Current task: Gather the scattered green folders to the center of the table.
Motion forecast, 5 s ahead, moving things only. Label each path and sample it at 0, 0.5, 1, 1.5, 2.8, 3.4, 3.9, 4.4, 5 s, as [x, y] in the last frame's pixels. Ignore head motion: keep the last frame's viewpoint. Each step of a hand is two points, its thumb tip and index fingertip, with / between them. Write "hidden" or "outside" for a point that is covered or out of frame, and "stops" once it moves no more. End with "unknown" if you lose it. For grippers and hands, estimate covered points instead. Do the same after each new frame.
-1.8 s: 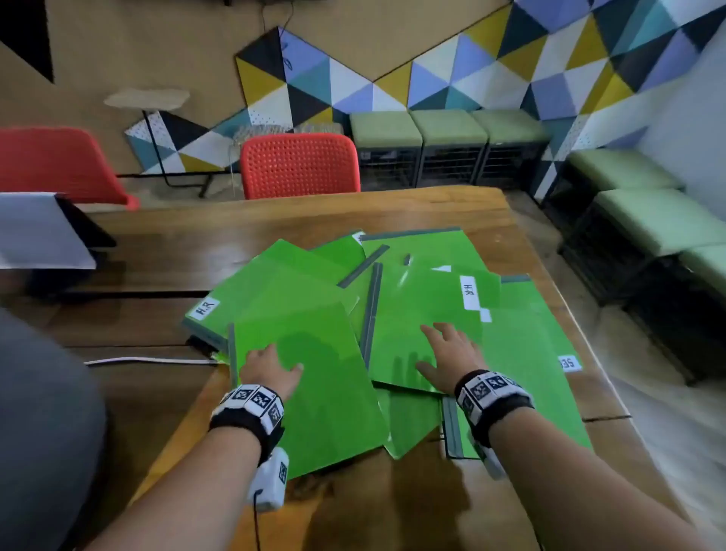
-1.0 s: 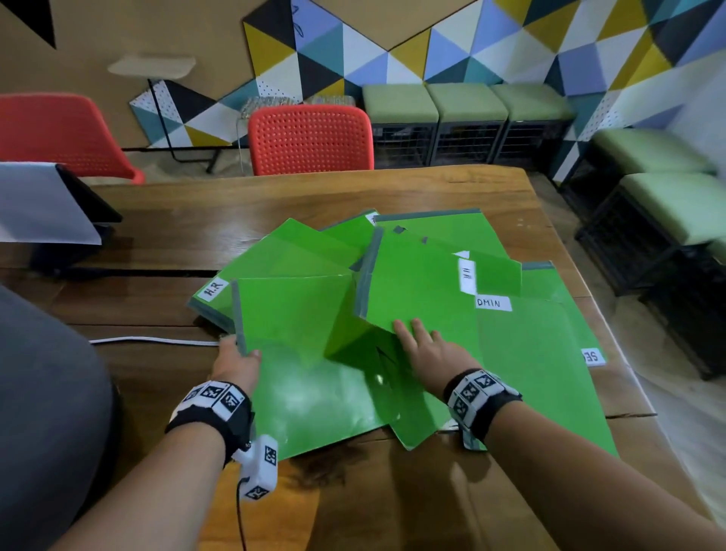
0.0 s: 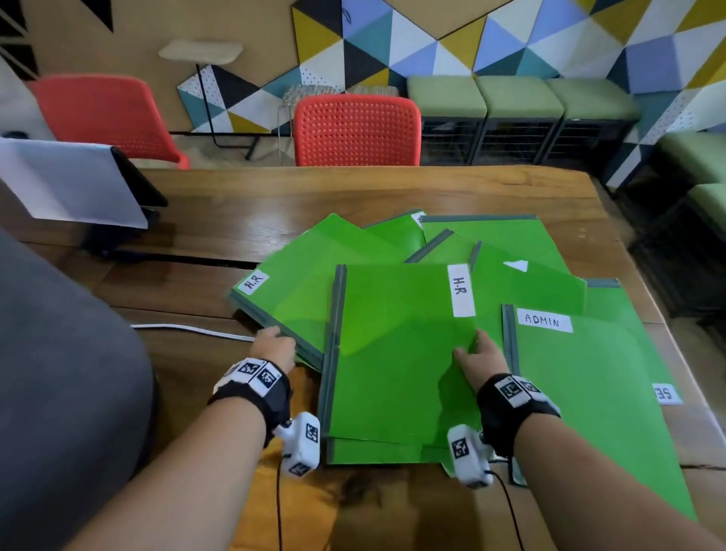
plain green folder: [380, 452] [401, 466] [379, 470] [435, 486] hidden hidden hidden hidden hidden
green folder labeled H.R: [399, 352] [415, 359] [393, 352] [446, 369] [370, 359] hidden hidden hidden hidden
green folder labeled H.R: [301, 290] [308, 276] [276, 401] hidden hidden hidden hidden hidden hidden
green folder labeled ADMIN: [592, 403] [592, 403] [592, 403] [592, 403] [514, 284] [384, 371] [380, 370] [361, 341] [292, 364]
green folder with torn label: [524, 284] [524, 284] [524, 284] [524, 284] [524, 284] [524, 284] [525, 316] [513, 286] [396, 315]
left hand: [291, 345]/[282, 330] [275, 319]/[269, 320] [263, 358]/[268, 340] [391, 352]/[363, 327] [318, 348]/[300, 346] [322, 378]/[296, 362] [315, 377]/[297, 361] [292, 345]/[291, 326] [267, 344]/[249, 359]
right hand: [454, 354]/[470, 335] [473, 363]/[482, 348] [458, 350]/[465, 336] [535, 370]/[531, 359] [619, 271]/[615, 251] [517, 362]/[554, 361] [517, 366]/[548, 359] [549, 338]/[553, 311] [465, 328]/[460, 302]

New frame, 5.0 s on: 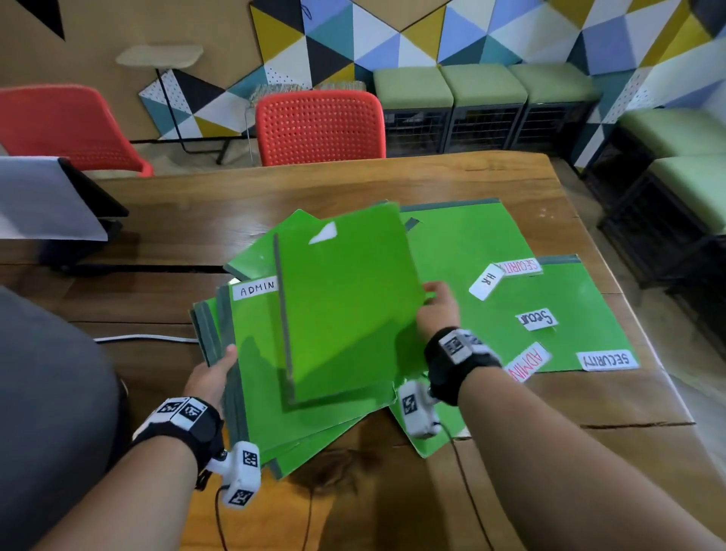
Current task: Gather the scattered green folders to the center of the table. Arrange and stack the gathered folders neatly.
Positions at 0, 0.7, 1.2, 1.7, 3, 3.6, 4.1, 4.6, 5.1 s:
green folder with torn label: [349, 304] [308, 350] [296, 367] [210, 408] hidden hidden hidden hidden hidden
green folder labeled HR: [448, 273] [400, 264] [432, 238] [315, 416] [296, 435] [287, 519] [305, 462] stops
green folder with small white mark: [272, 239] [272, 239] [272, 239] [272, 239] [272, 239] [272, 239] [272, 239] [272, 239] [312, 290]
plain green folder: [242, 300] [242, 300] [242, 300] [242, 300] [242, 300] [242, 300] [242, 300] [242, 300] [319, 379]
left hand: [237, 345]/[222, 362] [257, 378]/[214, 372] [242, 394]/[204, 373] [248, 407]/[222, 406] [225, 439]/[206, 413] [217, 531]/[191, 531] [270, 364]/[258, 362] [277, 347]/[256, 338] [289, 336]/[283, 339]
right hand: [430, 313]/[424, 288] [433, 320]/[450, 315] [493, 251]/[500, 238] [409, 382]/[401, 356] [383, 427]/[385, 393] [372, 488]/[373, 484] [403, 371]/[407, 390] [372, 343]/[358, 305] [343, 370]/[336, 342]

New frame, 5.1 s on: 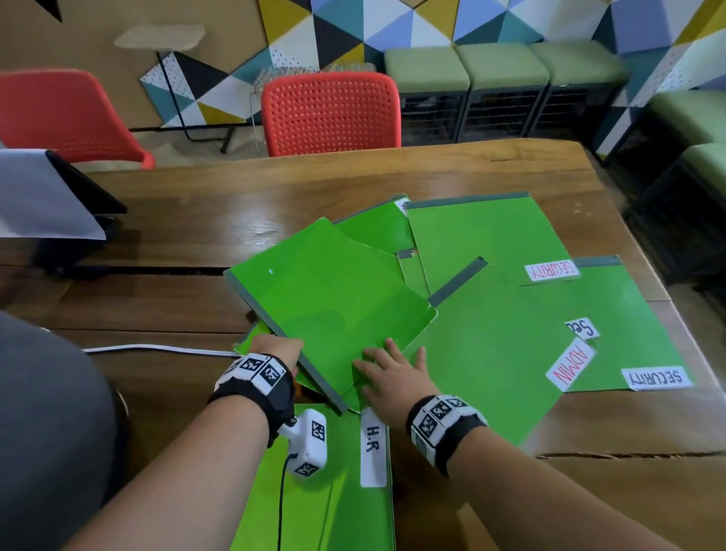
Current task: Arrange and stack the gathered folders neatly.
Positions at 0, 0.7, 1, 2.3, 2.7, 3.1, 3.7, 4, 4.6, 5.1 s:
green folder with small white mark: [329, 307] [395, 321] [477, 335] [536, 279] [476, 297] [464, 266] [413, 297] [337, 313] [347, 325] [350, 298]
plain green folder: [335, 400] [382, 422] [438, 411] [487, 383] [434, 413] hidden hidden hidden hidden hidden
green folder with red ADMIN label: [499, 347] [499, 347] [469, 449] [482, 410] [432, 459] [440, 478] hidden hidden hidden hidden
plain green folder: hidden [283, 311] [283, 311] [322, 299] [319, 287] hidden hidden hidden hidden hidden
green folder with red SECURITY label: [485, 239] [485, 239] [485, 239] [485, 239] [485, 239] [485, 239] [485, 239] [485, 239] [492, 277] [503, 296]
green folder labeled Security: [558, 312] [558, 312] [558, 312] [558, 312] [558, 312] [558, 312] [558, 312] [558, 312] [558, 312] [557, 346]
left hand: [300, 348]/[293, 351] [324, 340]/[312, 304] [365, 335]/[358, 306] [251, 294]/[243, 287] [266, 320]/[274, 311] [360, 332]/[342, 309] [349, 305]/[338, 305] [286, 324]/[254, 323] [290, 332]/[261, 329] [305, 296]/[264, 291]
right hand: [360, 387]/[352, 355] [447, 335]/[468, 318] [533, 368]/[553, 360] [607, 300]/[622, 291] [540, 316]/[559, 306] [522, 302]/[546, 274] [482, 312]/[489, 288] [446, 309]/[458, 278] [444, 327]/[446, 289] [492, 333]/[502, 308]

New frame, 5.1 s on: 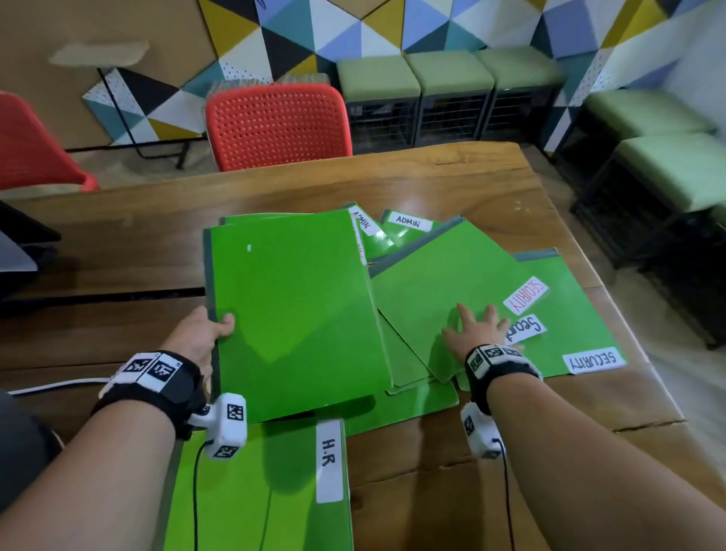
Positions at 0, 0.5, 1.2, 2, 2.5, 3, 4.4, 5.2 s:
green folder with small white mark: [295, 312] [339, 328] [381, 313] [406, 339] [396, 276] [402, 305] [279, 511] [292, 485]
green folder with red SECURITY label: [454, 295] [440, 312] [479, 279] [512, 306] [548, 228] hidden hidden hidden
green folder labeled Security: [499, 341] [496, 302] [503, 313] hidden hidden hidden hidden hidden
left hand: [249, 314]/[211, 312] [293, 316]/[274, 312] [336, 295]/[326, 284] [374, 308]/[357, 296] [334, 309]/[319, 276] [348, 355]/[335, 305] outside [323, 362]/[277, 316]
right hand: [443, 333]/[452, 308] [450, 334]/[446, 310] [437, 315]/[470, 303] [470, 345]/[491, 350] [485, 298]/[513, 271] [496, 346]/[498, 307] [346, 531]/[353, 547] [469, 401]/[486, 372]

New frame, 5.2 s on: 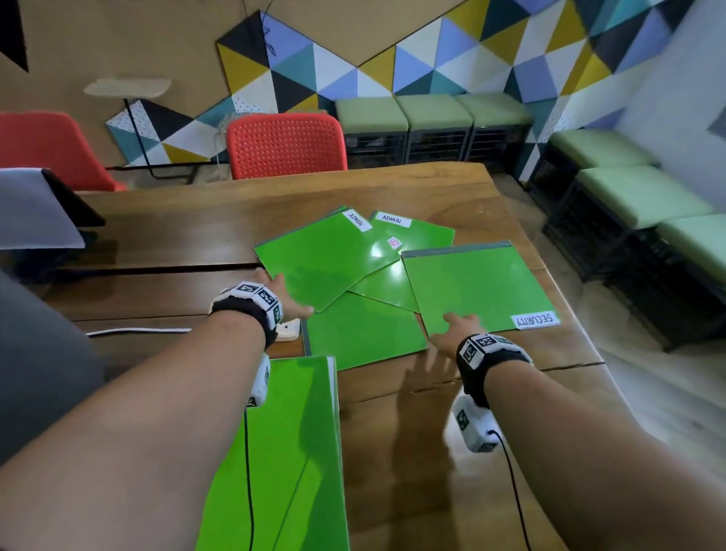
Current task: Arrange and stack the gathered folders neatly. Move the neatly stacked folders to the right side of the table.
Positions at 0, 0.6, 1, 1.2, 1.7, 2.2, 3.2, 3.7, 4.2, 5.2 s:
green folder labeled SECURITY: [476, 290] [475, 284] [453, 282] [437, 279] [393, 287] [394, 285] [391, 334] [415, 284] [416, 275] [277, 452]
green folder labeled ADMIN: [326, 258] [330, 249] [350, 257] [351, 271] [329, 273] [388, 225] hidden hidden hidden hidden
green folder labeled ADMIN: [414, 235] [414, 235] [414, 235] [414, 235] [414, 235] [414, 235] [387, 249] [431, 165] hidden hidden
green folder with small red label: [386, 284] [386, 284] [386, 284] [386, 284] [322, 234] [450, 254] [384, 263] [419, 193] hidden hidden
plain green folder: [363, 332] [363, 332] [363, 332] [363, 332] [363, 332] [363, 332] [433, 377] hidden hidden hidden
left hand: [321, 305]/[285, 277] [351, 299]/[324, 267] [376, 296]/[367, 279] [340, 277]/[329, 262] [317, 263]/[287, 247] [351, 274]/[336, 283] [351, 312]/[330, 311] [365, 270]/[343, 249] [365, 280]/[346, 244] [201, 433]/[191, 435]
right hand: [431, 334]/[446, 319] [436, 308]/[458, 288] [466, 323]/[440, 297] [438, 319]/[424, 304] [428, 298]/[440, 275] [434, 293]/[441, 269] [436, 319]/[440, 290] [459, 274]/[471, 268] [473, 275]/[480, 241] [338, 406]/[339, 403]

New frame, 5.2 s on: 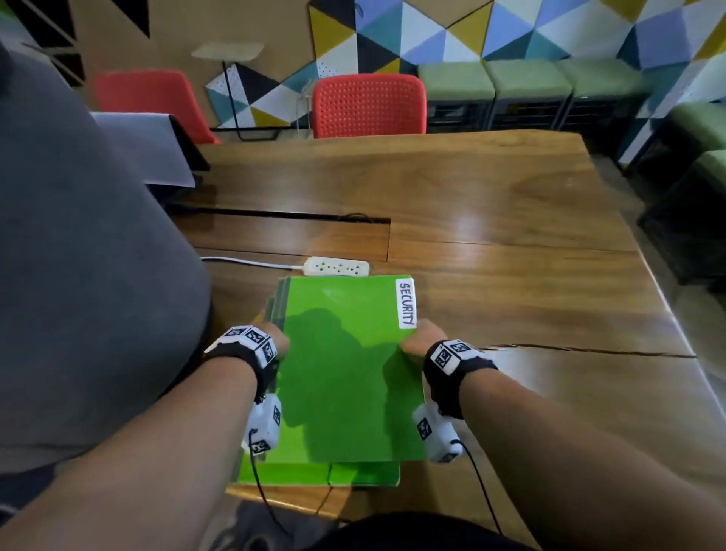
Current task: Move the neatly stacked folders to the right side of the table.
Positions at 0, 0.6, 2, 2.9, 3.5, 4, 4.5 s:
green folder labeled SECURITY: [346, 369] [331, 389] [422, 272] [418, 266] [422, 270] [420, 275] [503, 335]
left hand: [284, 344]/[275, 345] [295, 357]/[270, 354] [399, 214]/[373, 168] [400, 222]/[379, 195] [375, 297]/[362, 268] [371, 304]/[357, 277] [459, 342]/[422, 335]
right hand: [401, 345]/[402, 344] [386, 368]/[390, 368] [489, 180]/[483, 188] [468, 202]/[469, 195] [476, 283]/[492, 262] [482, 303]/[493, 287] [582, 349]/[584, 343]

